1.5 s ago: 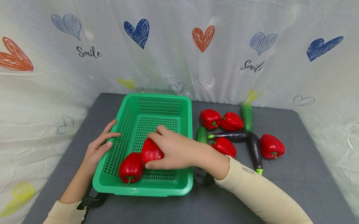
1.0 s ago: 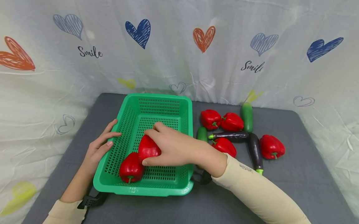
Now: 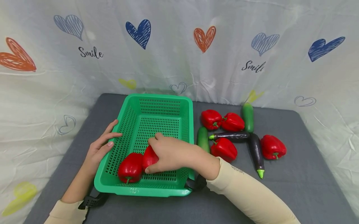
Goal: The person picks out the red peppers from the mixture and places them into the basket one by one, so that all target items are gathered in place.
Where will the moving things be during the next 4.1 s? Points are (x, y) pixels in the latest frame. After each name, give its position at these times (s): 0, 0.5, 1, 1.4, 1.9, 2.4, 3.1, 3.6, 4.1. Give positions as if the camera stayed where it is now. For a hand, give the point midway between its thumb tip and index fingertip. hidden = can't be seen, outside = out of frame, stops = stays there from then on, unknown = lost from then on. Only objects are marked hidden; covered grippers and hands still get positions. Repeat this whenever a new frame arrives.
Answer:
red bell pepper: (153, 159) (152, 166) (152, 170) stops
right hand: (148, 161) (145, 167) (145, 167) (143, 167) (142, 164) (145, 161) (151, 159) (156, 159) (165, 159)

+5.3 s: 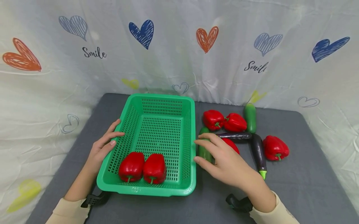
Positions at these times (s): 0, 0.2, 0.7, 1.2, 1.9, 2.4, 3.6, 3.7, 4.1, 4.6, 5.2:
right hand: (193, 152) (199, 152) (208, 152) (217, 152) (222, 153) (221, 154) (219, 152) (219, 152) (220, 152) (222, 153) (223, 154)

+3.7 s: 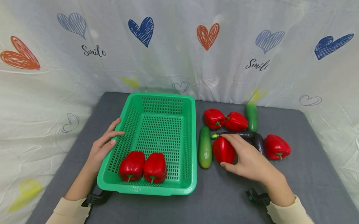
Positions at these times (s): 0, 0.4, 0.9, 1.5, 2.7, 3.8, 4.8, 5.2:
red bell pepper: (224, 152) (224, 151) (226, 153) (228, 152) (222, 147) (213, 137) (201, 132) (196, 130)
right hand: (220, 151) (221, 151) (223, 152) (224, 153) (217, 147) (208, 136) (195, 132) (190, 130)

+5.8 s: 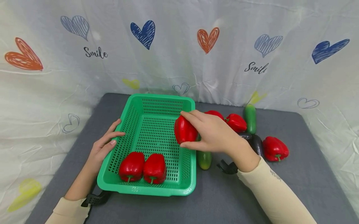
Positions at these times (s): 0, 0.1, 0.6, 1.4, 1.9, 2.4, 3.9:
red bell pepper: (186, 130) (185, 130) (178, 127) (164, 123) (156, 122) (149, 123) (138, 129)
right hand: (180, 130) (178, 130) (170, 127) (156, 123) (148, 122) (141, 122) (130, 129)

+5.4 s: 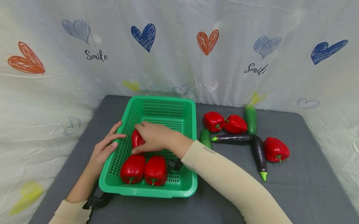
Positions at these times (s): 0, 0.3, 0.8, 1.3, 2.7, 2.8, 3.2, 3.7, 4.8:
right hand: (132, 139) (133, 139) (133, 138) (133, 138) (139, 128) (140, 126) (144, 122) (153, 120) (193, 108)

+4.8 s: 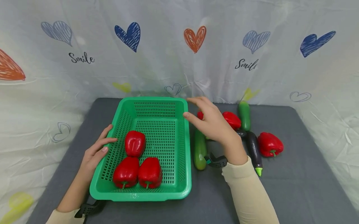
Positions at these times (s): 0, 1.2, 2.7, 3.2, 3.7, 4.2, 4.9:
red bell pepper: (270, 144) (270, 144) (270, 144) (269, 145) (269, 145) (269, 143) (274, 128)
right hand: (184, 107) (231, 114) (260, 136) (260, 139) (260, 140) (262, 139) (270, 124)

